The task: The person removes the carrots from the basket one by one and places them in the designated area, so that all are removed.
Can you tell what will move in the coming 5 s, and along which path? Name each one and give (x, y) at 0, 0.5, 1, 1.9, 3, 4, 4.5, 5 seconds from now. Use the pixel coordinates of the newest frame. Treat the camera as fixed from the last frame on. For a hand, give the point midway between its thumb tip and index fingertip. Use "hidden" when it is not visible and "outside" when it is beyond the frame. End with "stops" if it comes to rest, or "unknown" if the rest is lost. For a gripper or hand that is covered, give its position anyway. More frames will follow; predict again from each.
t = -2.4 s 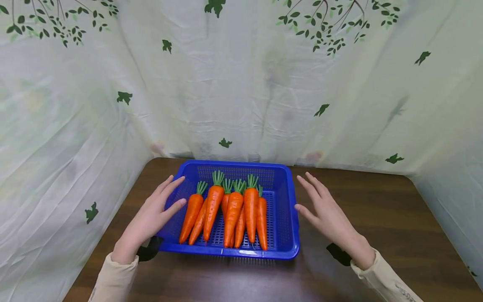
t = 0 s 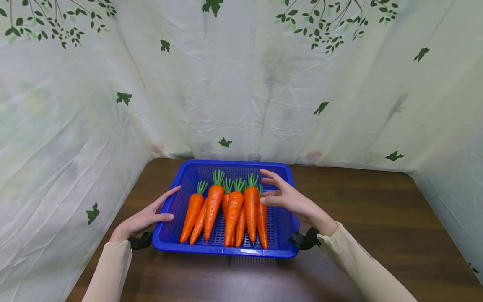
orange carrot with green top: (251, 208) (251, 208) (251, 208) (246, 208) (248, 204) (251, 200) (256, 199) (264, 199)
right hand: (252, 184) (248, 186) (242, 191) (237, 195) (240, 190) (244, 186) (249, 182) (257, 180)

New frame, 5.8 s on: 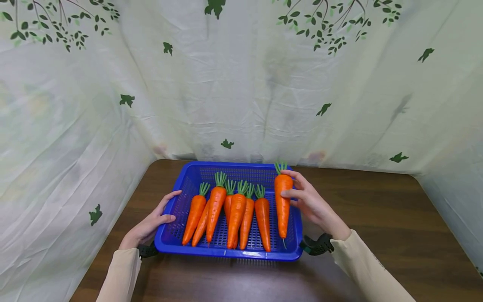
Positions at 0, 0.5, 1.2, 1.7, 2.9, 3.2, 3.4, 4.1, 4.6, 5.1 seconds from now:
orange carrot with green top: (283, 201) (294, 201) (306, 201) (314, 203) (323, 201) (324, 200) (323, 199) (319, 201) (316, 201) (314, 202)
right hand: (275, 182) (286, 182) (298, 183) (306, 184) (315, 183) (316, 184) (316, 184) (311, 185) (308, 186) (305, 188)

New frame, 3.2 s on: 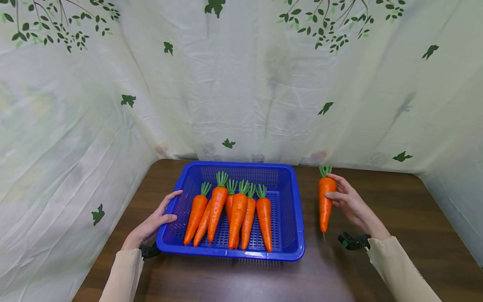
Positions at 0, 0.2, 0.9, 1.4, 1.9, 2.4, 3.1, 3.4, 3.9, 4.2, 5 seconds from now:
orange carrot with green top: (326, 200) (325, 199) (321, 200) (318, 201) stops
right hand: (318, 183) (318, 183) (313, 185) (310, 186) (307, 187) (304, 188) (303, 188) (304, 187) (305, 187) (305, 187) (311, 185)

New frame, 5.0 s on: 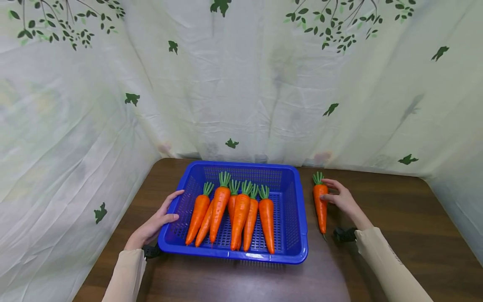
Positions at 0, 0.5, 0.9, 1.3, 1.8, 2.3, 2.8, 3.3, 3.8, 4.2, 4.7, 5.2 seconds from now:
right hand: (314, 187) (318, 183) (313, 181) (308, 180) (299, 179) (292, 179) (286, 181) (276, 182) (267, 183) (260, 185) (255, 187) (247, 193)

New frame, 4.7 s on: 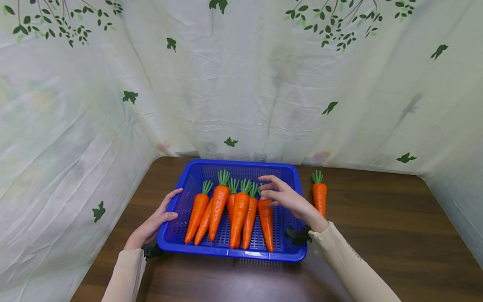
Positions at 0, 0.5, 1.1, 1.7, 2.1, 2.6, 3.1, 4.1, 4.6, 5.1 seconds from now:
orange carrot with green top: (240, 215) (240, 215) (240, 215) (240, 215) (240, 215) (239, 214) (239, 215) (243, 206) (247, 206) (254, 204)
right hand: (254, 186) (246, 191) (240, 194) (237, 197) (235, 199) (233, 201) (233, 200) (237, 190) (240, 188) (247, 185)

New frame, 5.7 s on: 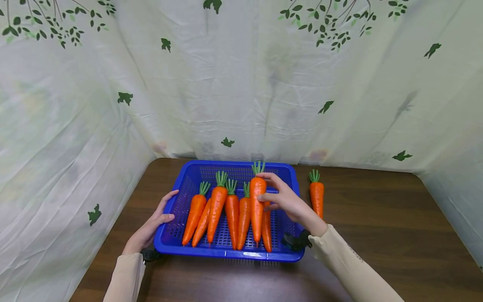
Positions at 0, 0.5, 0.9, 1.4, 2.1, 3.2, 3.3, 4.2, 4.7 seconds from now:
orange carrot with green top: (257, 205) (261, 205) (268, 205) (274, 204) (283, 204) (297, 203) (298, 203) (310, 203) (318, 202)
right hand: (250, 186) (255, 186) (262, 185) (267, 185) (277, 184) (291, 184) (293, 184) (304, 184) (313, 183)

